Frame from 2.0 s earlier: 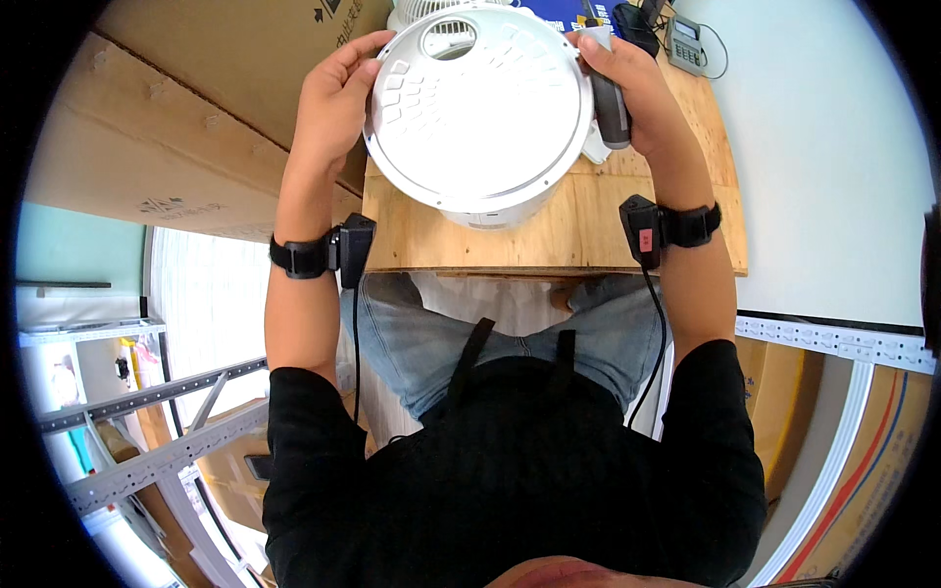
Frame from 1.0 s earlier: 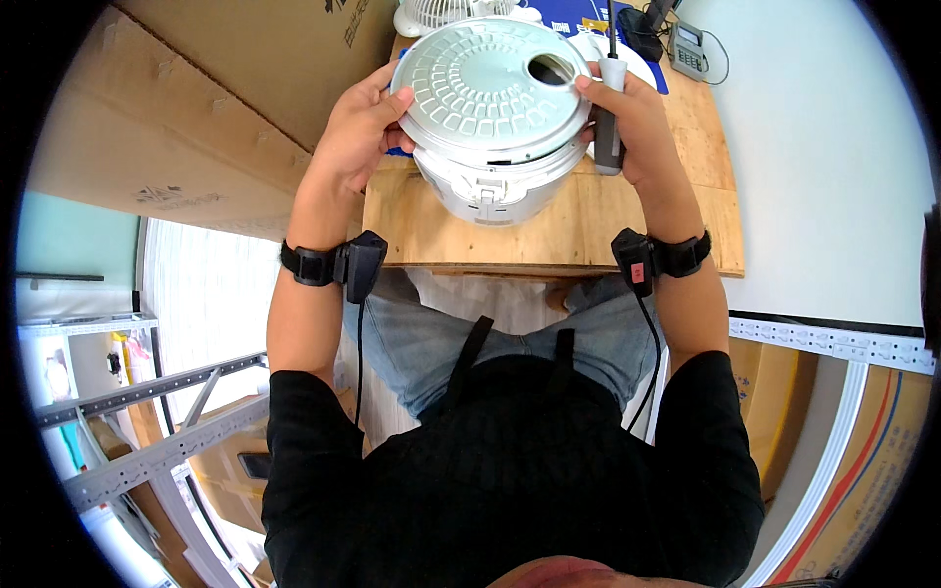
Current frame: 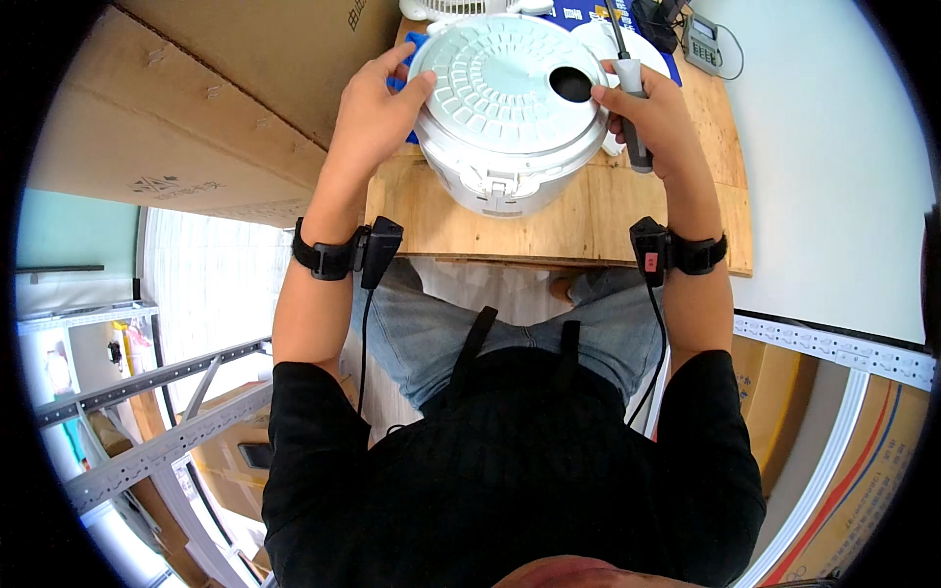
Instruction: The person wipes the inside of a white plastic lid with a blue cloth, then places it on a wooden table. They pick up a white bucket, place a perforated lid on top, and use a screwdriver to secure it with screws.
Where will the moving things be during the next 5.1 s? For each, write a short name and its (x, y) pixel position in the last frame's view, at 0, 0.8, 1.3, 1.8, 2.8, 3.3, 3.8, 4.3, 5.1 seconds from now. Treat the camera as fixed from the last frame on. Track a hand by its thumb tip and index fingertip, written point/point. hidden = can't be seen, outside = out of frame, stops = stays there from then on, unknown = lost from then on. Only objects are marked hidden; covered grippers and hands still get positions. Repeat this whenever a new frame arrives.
round embossed metal lid with a hole: (510, 84) (503, 21) (449, 20) (496, 90) (508, 91) (511, 99) stops
gray-handled screwdriver: (629, 81) (671, 48) (511, 69) (617, 51) (600, 45) (603, 63) (619, 82) (612, 60) (612, 68)
left hand: (428, 77)/(413, 55) (398, 38)/(368, 5) (427, 45)/(438, 32) (433, 55)/(431, 33) (440, 62)/(432, 33) (448, 64)/(444, 40) (451, 60)/(453, 40) (433, 76)/(466, 50) (439, 84)/(456, 59)
right hand: (593, 87)/(596, 66) (611, 46)/(620, 40) (484, 100)/(506, 74) (576, 61)/(581, 36) (586, 66)/(595, 53) (587, 79)/(600, 63) (592, 92)/(607, 81) (584, 70)/(598, 68) (584, 78)/(601, 77)

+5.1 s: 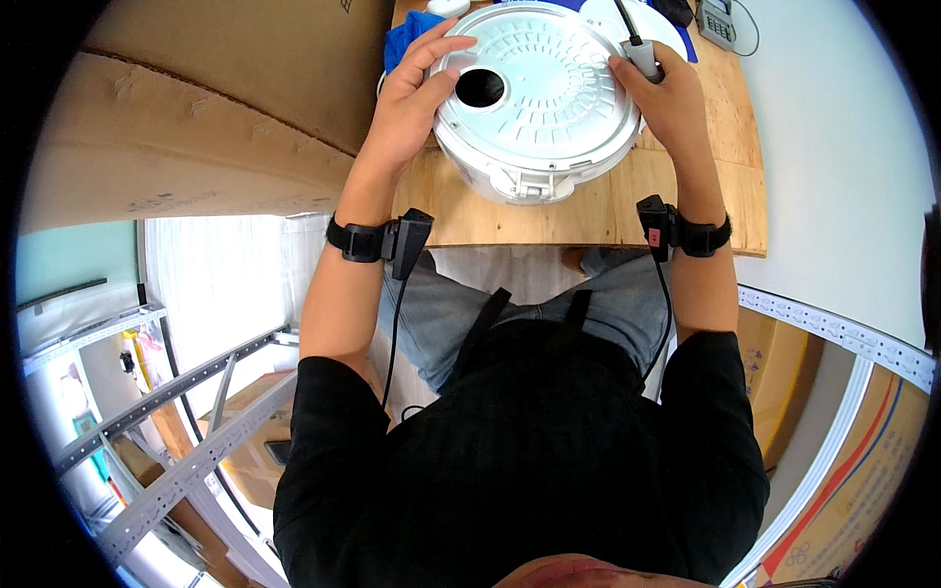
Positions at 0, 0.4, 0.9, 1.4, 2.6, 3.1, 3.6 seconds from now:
gray-handled screwdriver: (638, 51) (644, 73) (641, 94) (636, 110) (646, 106) (644, 111) (641, 119)
left hand: (454, 71)/(472, 43) (469, 94)/(453, 30) (455, 70)/(448, 29) (452, 65)/(448, 31) (457, 79)/(465, 44) (451, 70)/(454, 38) (468, 93)/(472, 55)
right hand: (610, 62)/(626, 60) (622, 80)/(637, 61) (614, 102)/(636, 76) (605, 111)/(631, 98) (614, 105)/(623, 86) (611, 110)/(621, 91) (601, 120)/(616, 99)

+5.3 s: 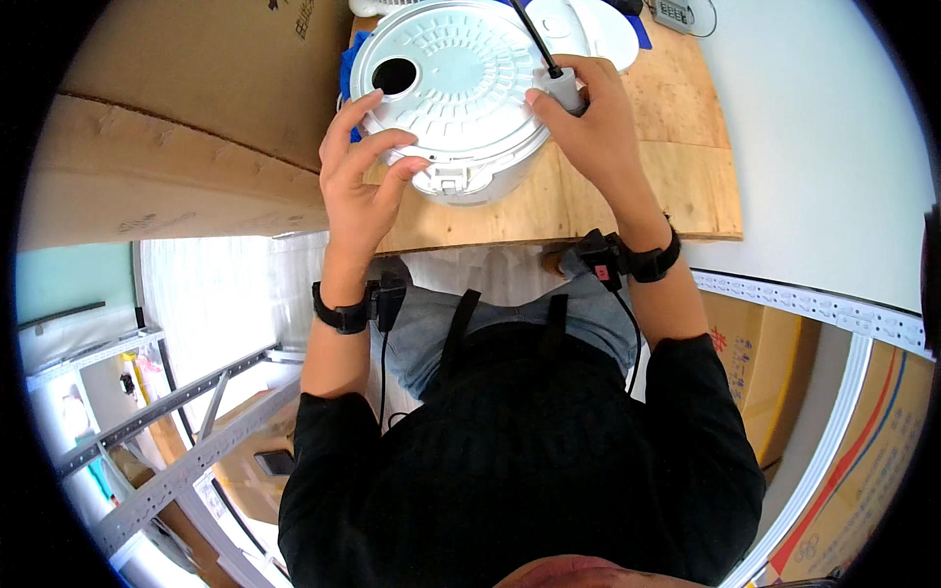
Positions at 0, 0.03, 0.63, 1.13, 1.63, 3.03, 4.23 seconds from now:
round embossed metal lid with a hole: (456, 76) (457, 78) (458, 83) (457, 82) (459, 81) (465, 54) (469, 56)
gray-handled screwdriver: (560, 82) (561, 81) (564, 89) (567, 99) (570, 102) (599, 80) (604, 87)
left hand: (422, 156)/(407, 135) (423, 156)/(409, 135) (425, 157)/(412, 135) (399, 140)/(404, 127) (397, 138)/(399, 117) (416, 154)/(399, 123) (425, 163)/(352, 105)
right hand: (533, 96)/(552, 61) (534, 95)/(553, 61) (536, 99)/(554, 71) (527, 113)/(556, 82) (524, 113)/(557, 90) (551, 92)/(564, 66) (541, 109)/(557, 74)

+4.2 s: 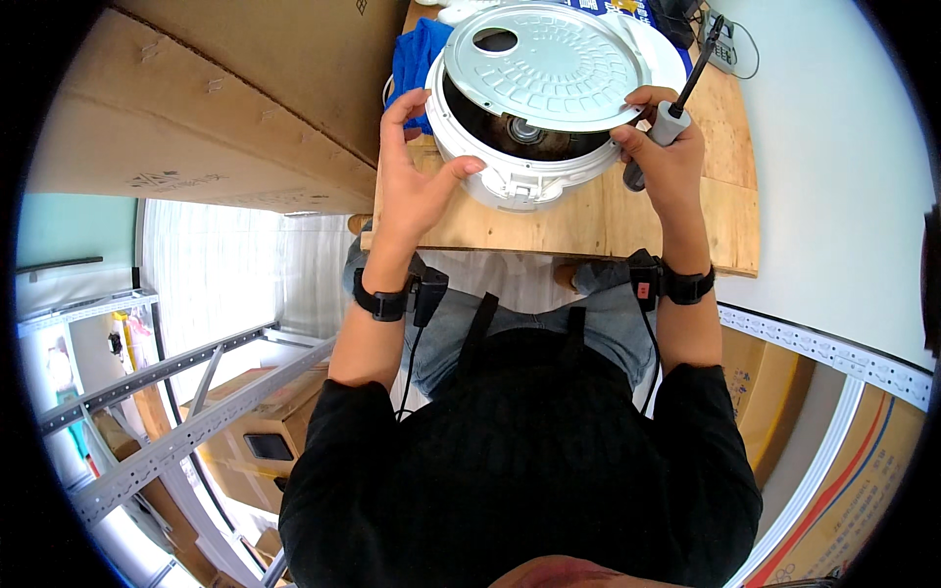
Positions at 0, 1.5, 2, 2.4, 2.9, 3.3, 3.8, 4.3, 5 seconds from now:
left hand: (486, 163)/(415, 91) (495, 180)/(423, 97) (485, 188)/(418, 99) (490, 143)/(438, 71) (483, 140)/(446, 73) (480, 140)/(429, 74) (476, 135)/(433, 71) (453, 118)/(436, 67) (441, 106)/(431, 66)
right hand: (607, 130)/(627, 99) (605, 126)/(627, 96) (604, 124)/(626, 93) (600, 138)/(626, 103) (599, 140)/(627, 104) (603, 141)/(627, 105) (613, 123)/(626, 100) (620, 104)/(625, 99) (626, 99)/(627, 97)

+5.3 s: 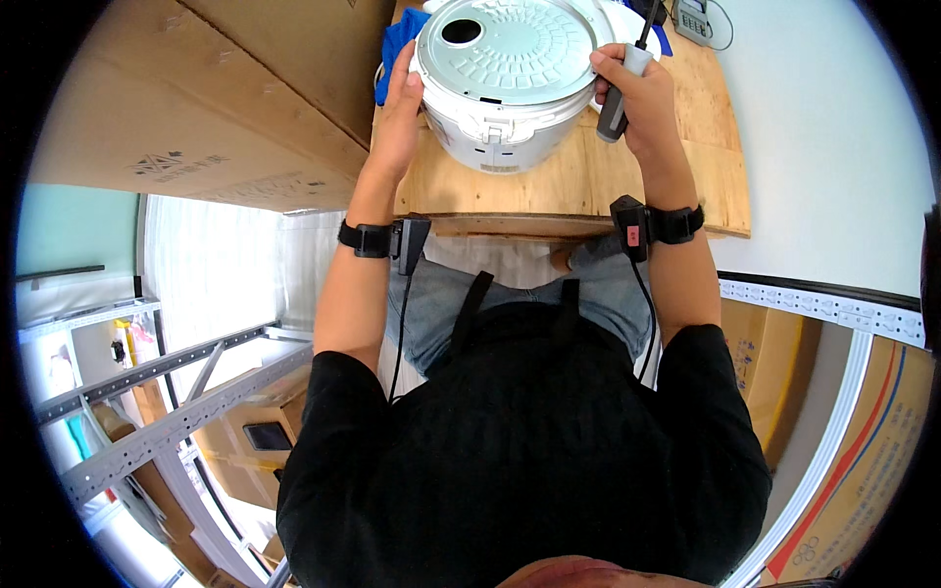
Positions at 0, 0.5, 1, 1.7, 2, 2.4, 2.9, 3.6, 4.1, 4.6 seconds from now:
round embossed metal lid with a hole: (512, 43) (514, 57) (507, 67) (507, 86) (522, 83) (530, 63) (512, 68) stops
gray-handled screwdriver: (635, 62) (638, 73) (624, 102) (640, 62) (645, 71) (645, 81) (635, 87) (625, 53) (621, 57) (610, 73)
left hand: (412, 69)/(414, 44) (419, 82)/(416, 54) (445, 104)/(417, 71) (417, 48)/(427, 31) (425, 51)/(421, 37) (469, 96)/(424, 48) (436, 89)/(413, 54) (428, 60)/(417, 39) (430, 51)/(423, 31) (451, 78)/(436, 38)
right hand: (594, 57)/(597, 56) (596, 68)/(599, 68) (585, 105)/(586, 99) (603, 55)/(599, 33) (603, 71)/(606, 40) (605, 74)/(621, 45) (595, 80)/(604, 60) (588, 53)/(593, 35) (590, 61)/(591, 44) (584, 74)/(585, 67)

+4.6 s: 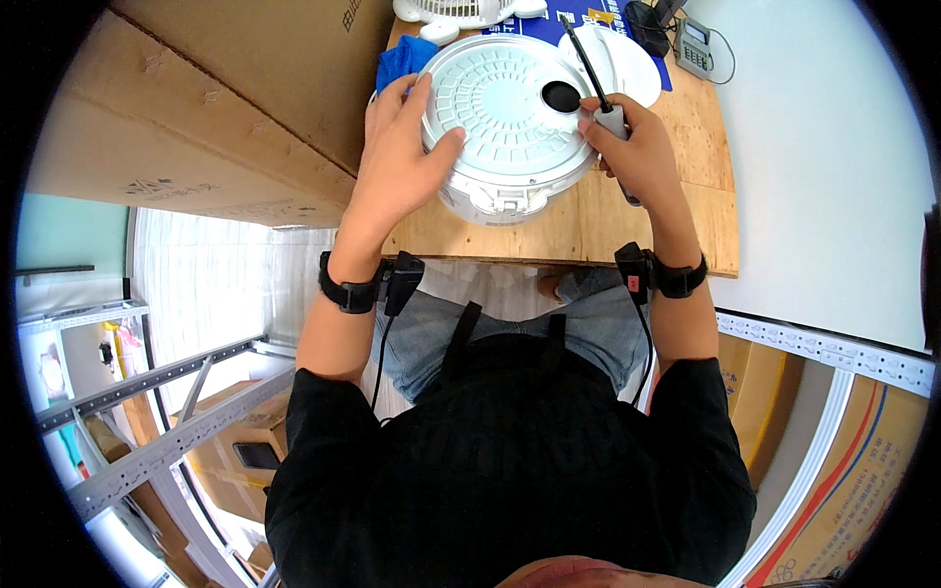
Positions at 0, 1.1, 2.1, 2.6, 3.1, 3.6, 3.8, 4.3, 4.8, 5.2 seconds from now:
gray-handled screwdriver: (610, 122) (612, 106) (611, 107) (613, 106) (614, 109) (626, 126) (621, 153) (610, 142) (612, 144) (638, 152)
left hand: (446, 123)/(432, 77) (425, 104)/(442, 65) (423, 108)/(447, 70) (427, 108)/(440, 78) (460, 149)/(474, 136) (459, 145)/(469, 135) (452, 146)/(459, 126) (448, 147)/(450, 111) (461, 176)/(435, 106) (437, 172)/(397, 118)
right hand: (584, 123)/(585, 113) (586, 109)/(590, 89) (584, 107)/(589, 95) (583, 106)/(590, 92) (580, 109)/(590, 89) (604, 111)/(599, 106) (605, 134)/(594, 127) (581, 125)/(590, 117) (585, 126)/(592, 118) (631, 163)/(637, 133)

